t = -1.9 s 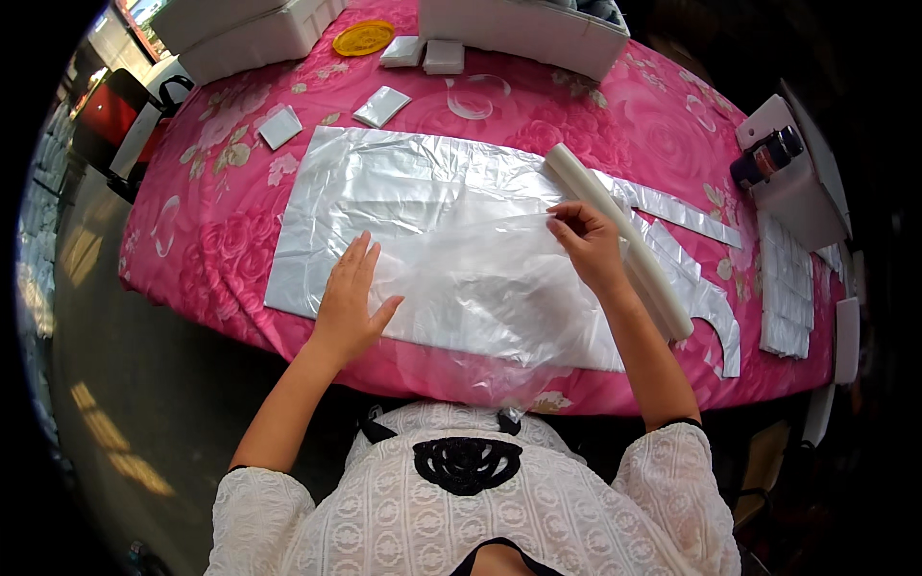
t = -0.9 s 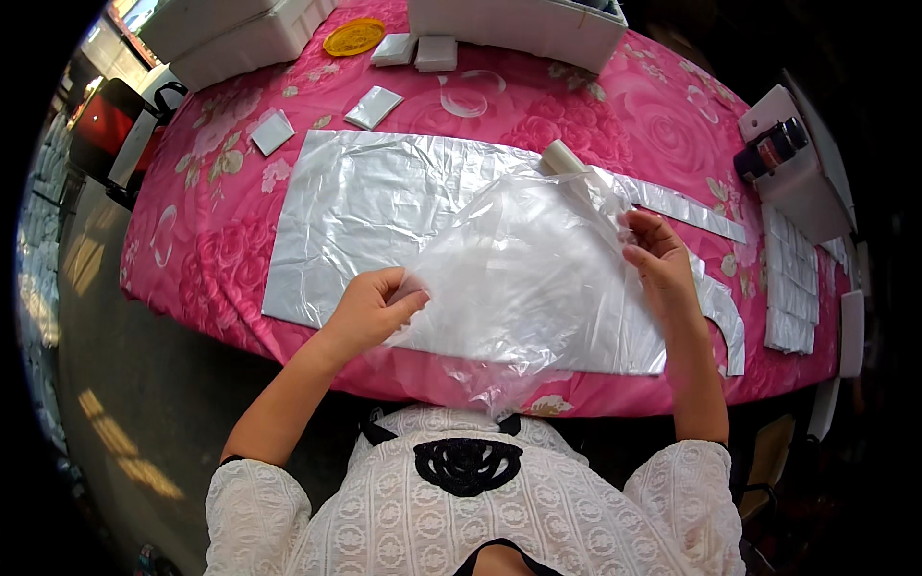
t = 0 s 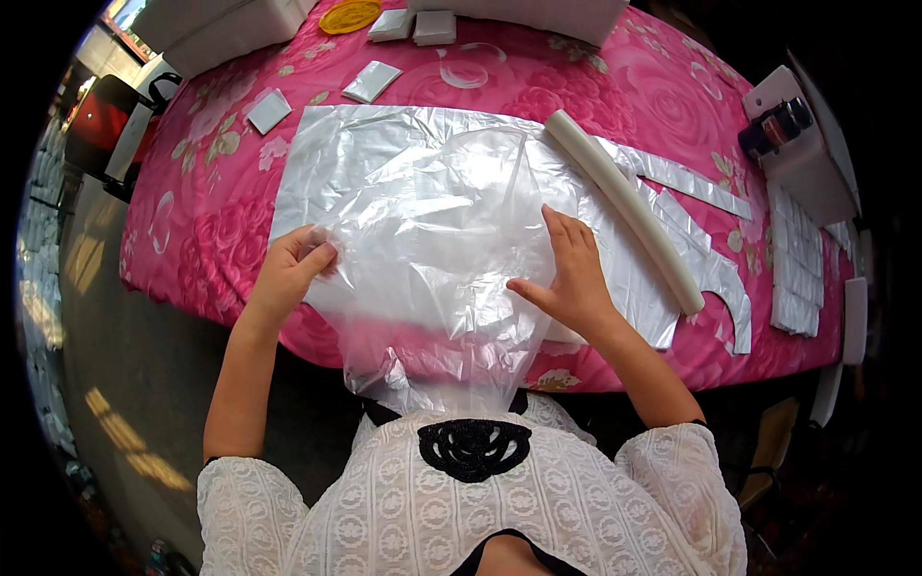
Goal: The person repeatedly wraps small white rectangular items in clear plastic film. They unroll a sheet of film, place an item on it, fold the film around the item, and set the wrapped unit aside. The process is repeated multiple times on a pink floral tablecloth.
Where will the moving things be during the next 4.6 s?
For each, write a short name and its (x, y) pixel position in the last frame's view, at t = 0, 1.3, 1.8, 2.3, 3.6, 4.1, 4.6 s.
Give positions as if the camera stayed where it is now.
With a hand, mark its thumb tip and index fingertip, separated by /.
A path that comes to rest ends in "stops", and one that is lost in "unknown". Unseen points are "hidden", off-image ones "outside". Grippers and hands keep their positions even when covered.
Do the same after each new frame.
clear plastic film sheet: (439, 259) (485, 211) (501, 162) (494, 256) (495, 72) (473, 180) (469, 222)
left hand: (330, 247)/(337, 250) (173, 224)/(196, 196) (244, 222)/(232, 225) (255, 243)/(268, 241) (242, 52)/(235, 45) (285, 214)/(288, 206) (332, 290)/(333, 274)
right hand: (516, 282)/(549, 209) (844, 226)/(843, 210) (800, 208)/(795, 195) (753, 249)/(751, 249) (752, 119)/(751, 86) (671, 251)/(664, 234) (607, 311)/(604, 288)

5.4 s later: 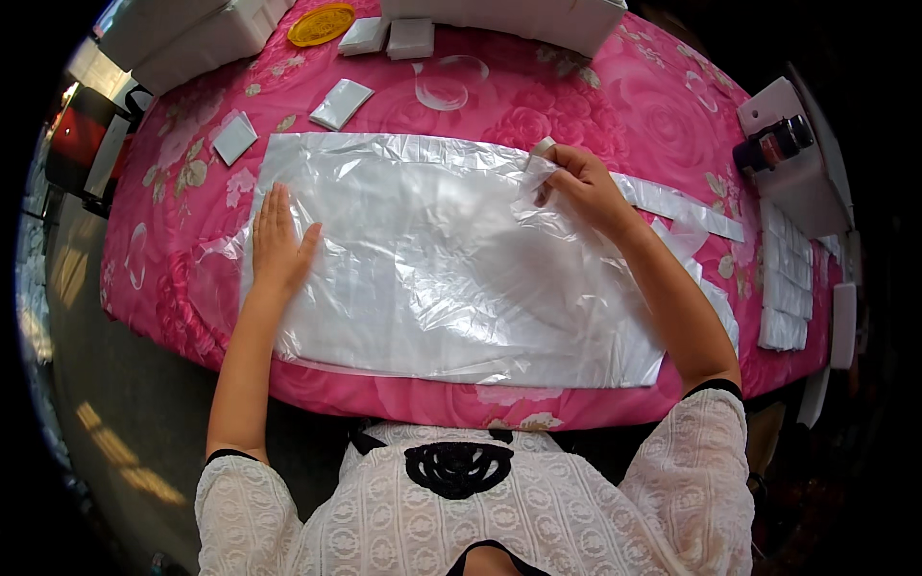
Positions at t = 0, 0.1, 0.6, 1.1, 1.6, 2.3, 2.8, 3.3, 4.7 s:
white roller tube: (612, 238) (612, 238) (612, 238) (613, 236) (672, 215) (720, 253) (330, 283) (443, 274) (483, 287)
left hand: (316, 227)/(281, 188) (316, 227)/(281, 188) (313, 227)/(279, 188) (300, 227)/(261, 199) unknown
right hand: (545, 183)/(538, 179) (560, 178)/(557, 183) (700, 225)/(700, 225) (672, 343)/(684, 320) (672, 297)/(698, 273) (637, 379)/(678, 331) (383, 384)/(370, 318) (460, 371)/(481, 302) (547, 276)/(548, 234)

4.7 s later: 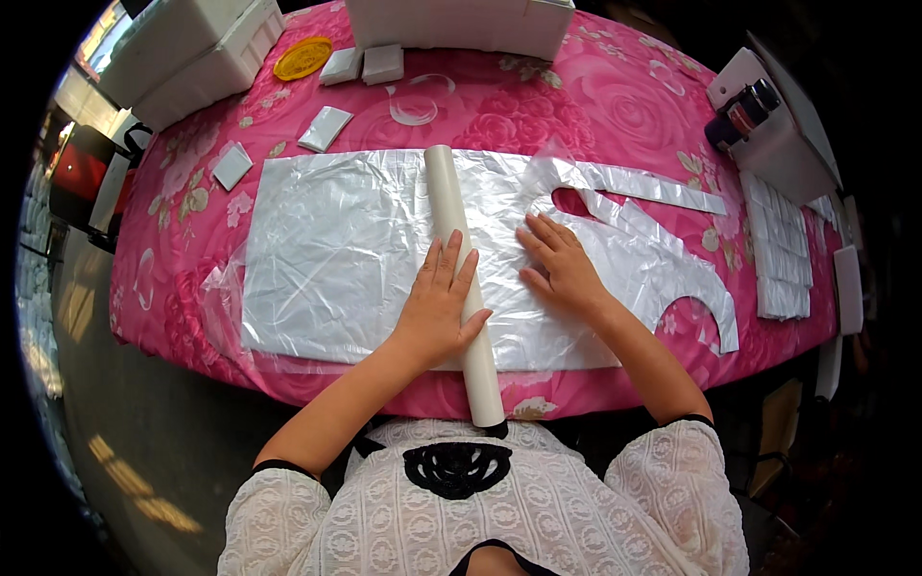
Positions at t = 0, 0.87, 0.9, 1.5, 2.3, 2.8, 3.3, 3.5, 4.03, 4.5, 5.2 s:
clear plastic film sheet: (403, 262) (422, 265) (422, 265) (414, 288) (350, 279) (359, 270) (355, 273) (356, 271) (352, 251) (355, 268) (330, 256)
white roller tube: (464, 281) (474, 289) (474, 289) (474, 289) (451, 289) (464, 290) (461, 292) (464, 292) (467, 291) (473, 294) (400, 295)
left hand: (481, 311)/(474, 251) (496, 313)/(488, 260) (497, 312)/(488, 260) (366, 269)/(369, 266) (434, 287)/(432, 245) (441, 291)/(439, 247) unknown
right hand: (528, 268)/(523, 228) (652, 236)/(660, 237) (649, 236)/(657, 238) (490, 369)/(494, 325) (446, 392)/(478, 358) (461, 390)/(486, 366) (450, 225)/(454, 236) (470, 165)/(462, 171) (303, 327)/(300, 274) (452, 322)/(431, 286) (367, 326)/(353, 286)

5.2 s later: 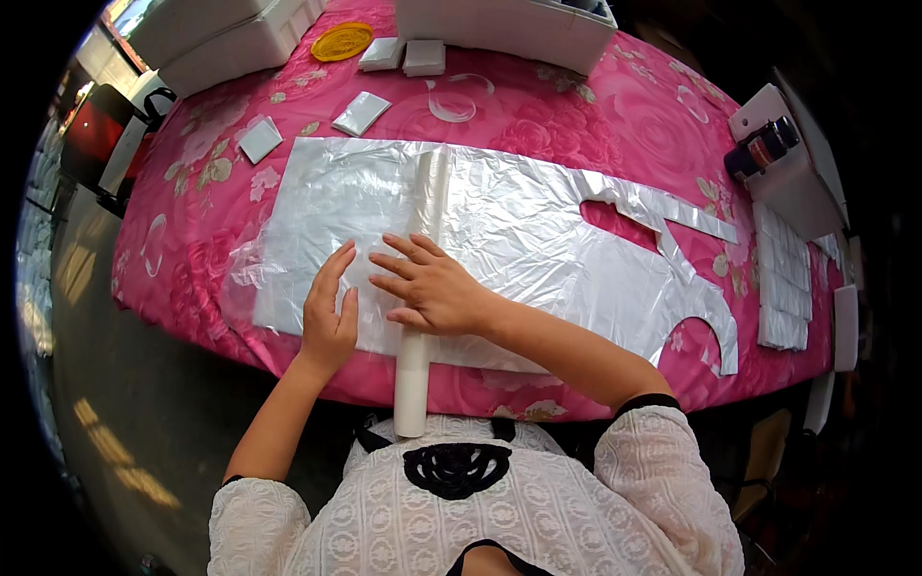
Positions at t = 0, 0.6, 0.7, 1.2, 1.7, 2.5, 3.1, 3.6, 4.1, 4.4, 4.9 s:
clear plastic film sheet: (353, 242) (292, 268) (287, 273) (311, 259) (405, 213) (460, 211) (420, 209) (446, 204) (456, 216) (459, 201) (425, 199)
white roller tube: (421, 288) (335, 273) (321, 275) (320, 288) (397, 240) (439, 245) (396, 221) (415, 212) (434, 217) (433, 220) (420, 227)
left hand: (348, 291)/(351, 249) (354, 387)/(306, 338) (342, 383)/(290, 335) (340, 397)/(337, 374) (321, 397)/(426, 409) (436, 387)/(428, 372) (417, 378)/(407, 363) (431, 368)/(421, 348) (431, 408)/(436, 386) (416, 430)/(447, 398) (375, 430)/(451, 419)
right hand: (389, 316)/(377, 274) (325, 293)/(302, 252) (297, 290)/(284, 256) (288, 255)/(326, 184) (408, 249)/(323, 210) (435, 257)/(422, 233) (431, 338)/(437, 324) (430, 337)/(437, 332) (438, 357)/(426, 328) (442, 374)/(421, 347) (442, 398)/(413, 369)

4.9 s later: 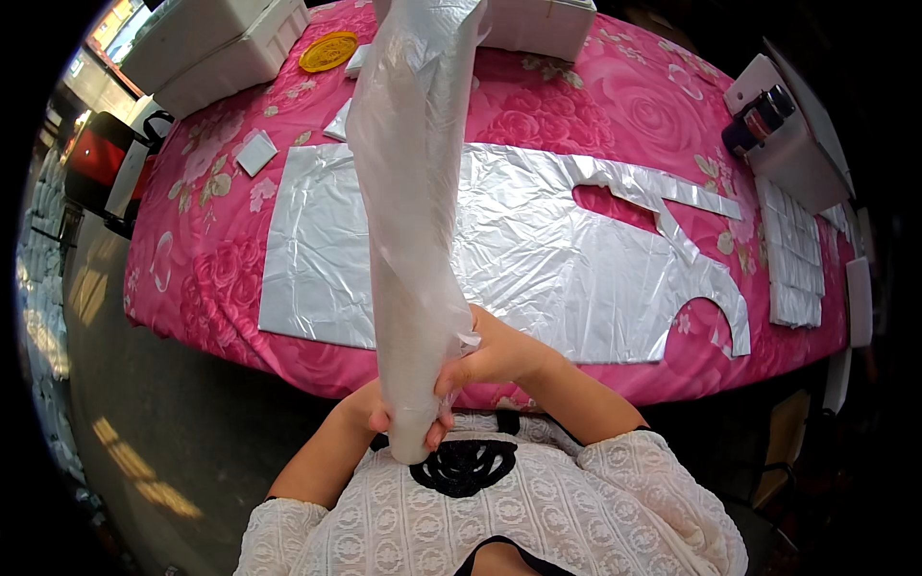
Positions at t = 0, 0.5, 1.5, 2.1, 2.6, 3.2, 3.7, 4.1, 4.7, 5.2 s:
clear plastic film sheet: (411, 194) (458, 195) (440, 227) (484, 334) (474, 360) (453, 345) (453, 342) (459, 337) stops
white roller tube: (412, 223) (451, 216) (429, 253) (465, 347) (453, 376) (429, 367) (435, 361) (439, 361) stops
left hand: (372, 423)/(451, 412) (404, 349)/(443, 352) (418, 341)/(416, 347) (424, 410)/(402, 394) (418, 427)/(399, 406) (402, 412)/(401, 423) (400, 417)/(401, 426) (401, 421)/(408, 429) (410, 442)/(410, 421) (409, 441)/(410, 416)
right hand: (434, 389)/(407, 361) (430, 350)/(417, 323) (441, 317)/(431, 258) (480, 359)/(446, 328) (493, 337)/(481, 332) (494, 312)/(485, 307) (509, 285)/(499, 280) (521, 273)/(513, 271) (439, 381)/(457, 346) (521, 256)/(528, 267)

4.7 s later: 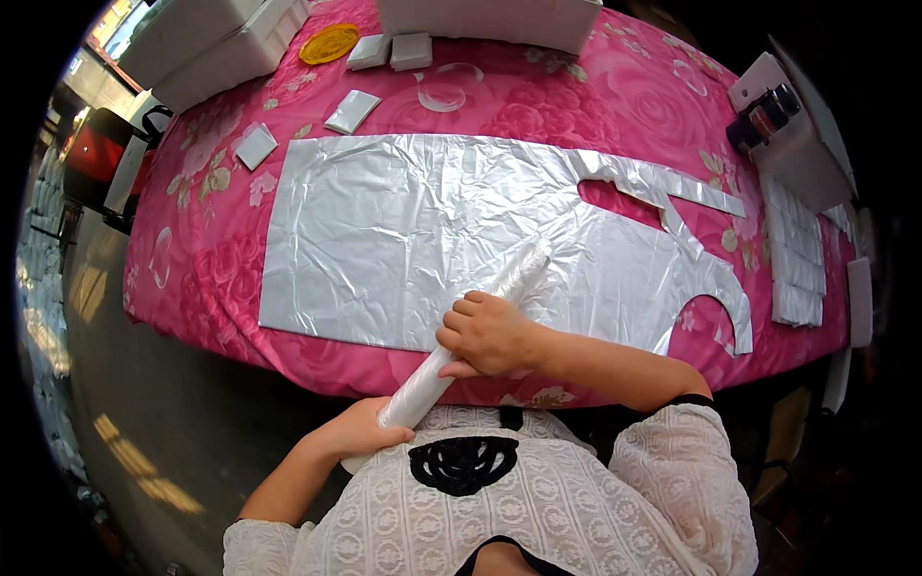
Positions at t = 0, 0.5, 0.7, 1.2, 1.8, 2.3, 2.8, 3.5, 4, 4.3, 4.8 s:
clear plastic film sheet: (468, 334) (465, 335) (466, 330) (476, 318) (540, 269) (498, 267) (517, 249) (490, 308) stops
white roller tube: (447, 360) (446, 358) (445, 358) (450, 350) (396, 387) (474, 275) (478, 275) (479, 272) (579, 188) (527, 273) (516, 218)
left hand: (413, 438)/(412, 417) (412, 437)/(412, 412) (412, 436)/(411, 413) (417, 425)/(414, 411) (323, 454)/(330, 434) (423, 277)/(430, 241) (479, 411)/(506, 346) (487, 397)/(501, 328) (469, 363)/(489, 305) (439, 360)/(458, 309) (425, 402)/(445, 349)
right hand: (442, 377)/(460, 342) (525, 251)/(531, 262) (527, 241)/(530, 254) (548, 218)/(552, 231) (632, 178)/(631, 191) (543, 171)/(548, 180) (540, 174)/(546, 180) (513, 274)/(516, 237) (611, 244)/(626, 214) (571, 302)/(569, 259) (549, 240)/(542, 202)

